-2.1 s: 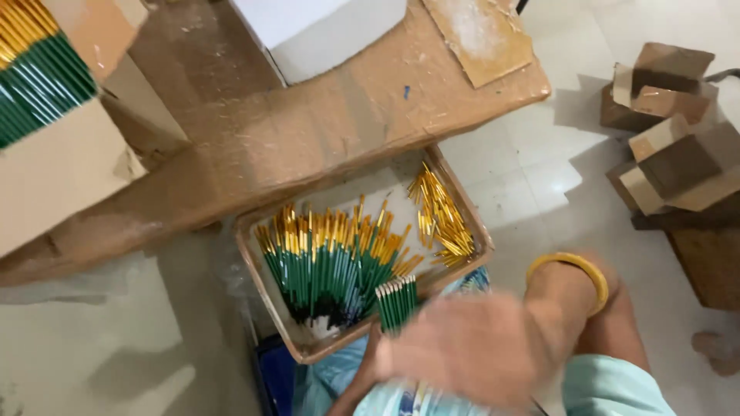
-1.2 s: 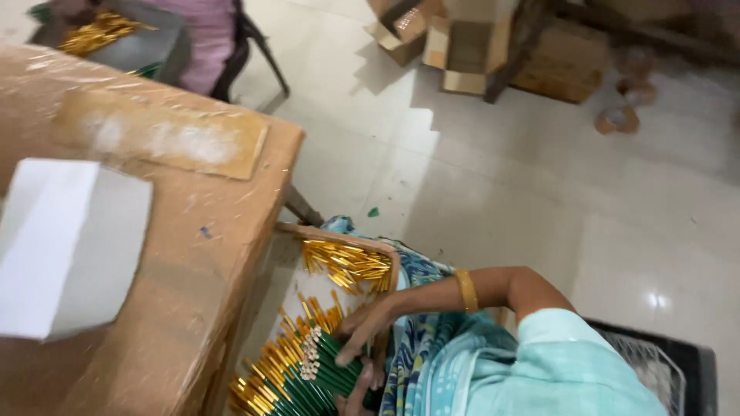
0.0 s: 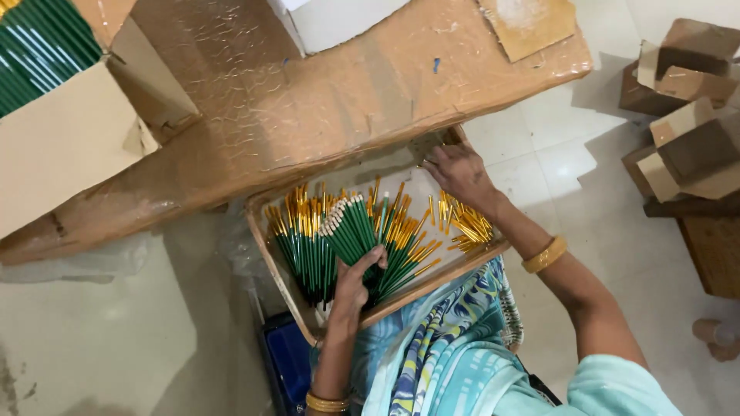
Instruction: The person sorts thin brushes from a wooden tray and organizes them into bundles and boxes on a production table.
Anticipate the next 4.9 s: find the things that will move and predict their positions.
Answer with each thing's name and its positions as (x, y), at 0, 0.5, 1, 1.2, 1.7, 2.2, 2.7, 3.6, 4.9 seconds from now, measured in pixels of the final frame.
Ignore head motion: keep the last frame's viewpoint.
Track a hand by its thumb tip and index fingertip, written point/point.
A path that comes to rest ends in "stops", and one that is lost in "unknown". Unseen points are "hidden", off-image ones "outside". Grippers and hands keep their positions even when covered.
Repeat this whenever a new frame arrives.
bundle of green brush handles: (351, 233) (359, 236) (371, 253) (350, 255) (338, 252) (345, 237) (358, 240) (372, 242) (383, 245)
gold brush tip: hidden hidden hidden hidden hidden (417, 168) (416, 191) hidden hidden
left hand: (380, 251)/(374, 239) (391, 256)/(392, 245) (386, 262)/(369, 248) (375, 269)/(363, 260) (365, 266)/(359, 261) (376, 252)/(372, 247) (392, 255)/(386, 249) (382, 259)/(367, 249) (391, 251)/(382, 239)
right hand: (429, 166)/(435, 161) (435, 184)/(429, 187) (418, 204)/(423, 194) (428, 191)/(427, 179) (443, 155)/(438, 151) (413, 171)/(416, 172) (413, 193)/(410, 197) (442, 207)/(434, 200) (419, 196)/(415, 203)

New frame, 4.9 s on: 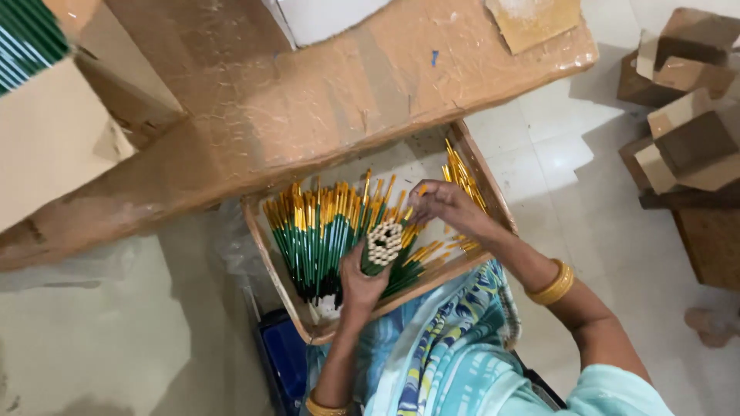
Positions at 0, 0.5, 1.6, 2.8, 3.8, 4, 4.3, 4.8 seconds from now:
bundle of green brush handles: (380, 247) (346, 253) (353, 240) (359, 250) (344, 261) (337, 264) (329, 263) (341, 241)
gold brush tip: hidden hidden hidden hidden hidden hidden (424, 180) (407, 195)
left hand: (389, 253)/(379, 241) (372, 273)/(365, 270) (384, 261)/(382, 252) (389, 265)/(385, 252) (372, 274)/(366, 270) (365, 277)/(360, 272) (359, 279)/(351, 270) (371, 258)/(371, 251)
right hand: (418, 197)/(413, 203) (443, 203)/(440, 198) (422, 197)/(419, 202) (412, 192)/(409, 200) (449, 178)/(449, 173) (442, 176)/(445, 173) (434, 177)/(437, 168) (410, 190)/(408, 196)

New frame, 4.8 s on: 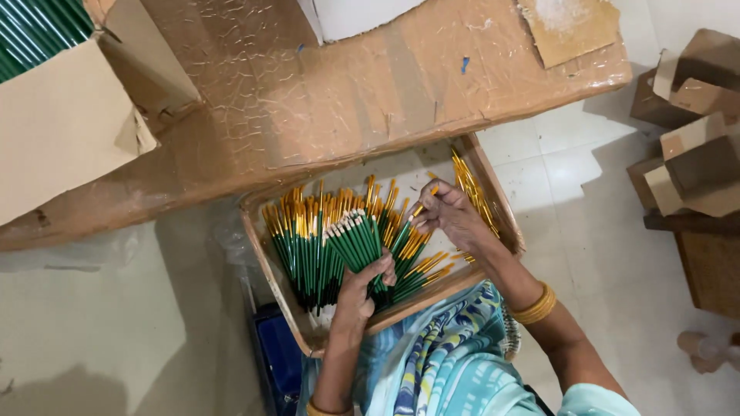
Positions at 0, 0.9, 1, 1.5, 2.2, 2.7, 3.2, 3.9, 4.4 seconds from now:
bundle of green brush handles: (356, 242) (344, 258) (344, 256) (358, 243) (373, 254) (372, 240) (367, 245) (384, 251) (347, 258)
gold brush tip: hidden hidden (433, 181) (440, 198) hidden hidden hidden hidden hidden
gold brush tip: hidden hidden hidden hidden hidden (432, 189) (436, 196) (436, 207) hidden
left hand: (386, 260)/(385, 254) (372, 276)/(364, 271) (373, 275)/(367, 266) (389, 261)/(386, 252) (393, 265)/(384, 258) (399, 262)/(390, 249) (403, 256)/(396, 255) (407, 261)/(398, 249) (374, 271)/(370, 264)
right hand: (429, 195)/(427, 201) (445, 184)/(439, 175) (441, 181)/(437, 171) (428, 198)/(430, 199) (444, 206)/(443, 195) (425, 203)/(423, 202) (439, 195)/(435, 203) (432, 208)/(430, 214) (447, 176)/(445, 165)

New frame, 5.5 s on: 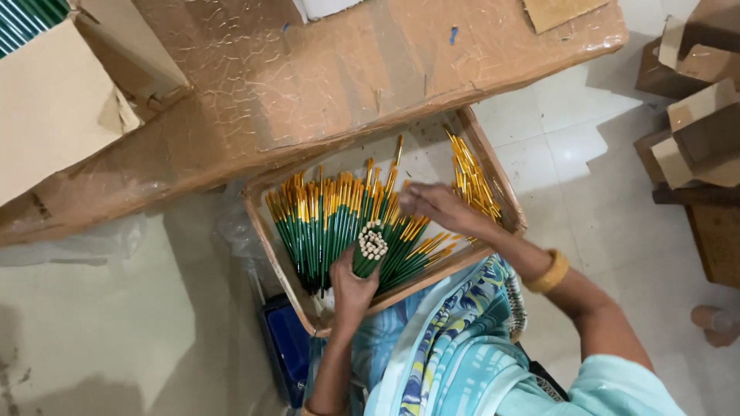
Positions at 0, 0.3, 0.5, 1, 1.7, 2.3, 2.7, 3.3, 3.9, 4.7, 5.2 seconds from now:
bundle of green brush handles: (369, 250) (345, 261) (338, 252) (346, 244) (346, 265) (335, 262) (347, 243) (367, 255) (333, 254) (383, 262) (342, 269)
gold brush tip: hidden hidden (416, 175) (416, 197) hidden hidden hidden hidden hidden hidden hidden
left hand: (378, 256)/(368, 247) (365, 270)/(355, 263) (369, 261)/(364, 249) (379, 259)/(378, 254) (369, 273)/(363, 269) (365, 272)/(362, 270) (376, 255)/(375, 247) (386, 263)/(380, 251) (361, 261)/(357, 251) (376, 273)/(371, 248) (366, 277)/(361, 275)
right hand: (407, 195)/(403, 199) (411, 166)/(402, 156) (404, 176)/(406, 173) (411, 204)/(411, 206) (445, 148)/(447, 141) (427, 144)/(423, 133) (409, 192)/(405, 196) (406, 206)/(405, 210) (405, 152)/(401, 143) (404, 209)/(402, 214) (447, 157)/(444, 150)

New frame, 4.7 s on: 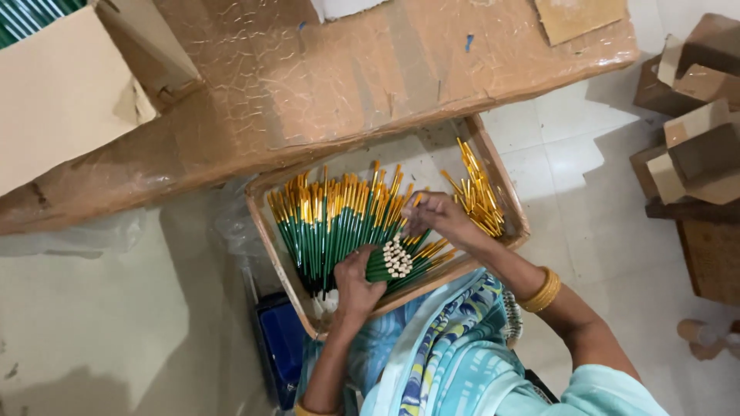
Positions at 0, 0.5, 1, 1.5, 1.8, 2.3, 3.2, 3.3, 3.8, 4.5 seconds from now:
bundle of green brush handles: (387, 261) (345, 267) (347, 247) (353, 244) (350, 240) (354, 237) (342, 256) (336, 254) (345, 244) (342, 263)
left hand: (380, 272)/(376, 247) (368, 276)/(363, 274) (379, 260)/(371, 242) (383, 257)/(376, 243) (382, 254)/(376, 241) (385, 255)/(386, 247) (367, 267)/(366, 260) (368, 264)/(364, 254) (379, 255)/(378, 248) (366, 269)/(364, 259)
right hand: (410, 210)/(408, 215) (454, 160)/(451, 153) (444, 157)/(447, 149) (424, 167)/(432, 164) (413, 173)/(418, 169) (424, 193)/(419, 199) (404, 159)/(391, 147) (396, 168)/(392, 158) (401, 205)/(400, 206) (449, 170)/(448, 163)

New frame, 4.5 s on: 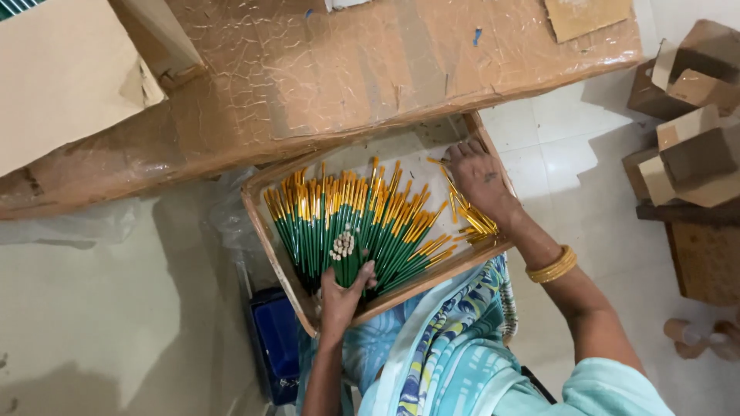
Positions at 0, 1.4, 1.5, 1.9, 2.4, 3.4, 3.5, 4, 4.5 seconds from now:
bundle of green brush handles: (345, 259) (361, 253) (357, 254) (354, 241) (383, 261) (363, 239) (363, 240) (384, 257) (352, 256)
gold brush tip: hidden hidden hidden hidden hidden (433, 194) (434, 196) (422, 212) hidden
left hand: (369, 265)/(367, 255) (379, 261)/(364, 246) (378, 262)/(366, 247) (388, 253)/(387, 243) (384, 269)/(378, 253) (394, 253)/(394, 243) (395, 254)/(395, 245) (396, 262)/(390, 249) (372, 269)/(368, 259)
right hand: (453, 167)/(452, 160) (449, 162)/(449, 148) (444, 163)/(444, 151) (425, 193)/(421, 196) (426, 212)/(424, 216) (431, 194)/(427, 197) (433, 196)/(429, 200) (419, 212)/(417, 217) (464, 173)/(463, 163)

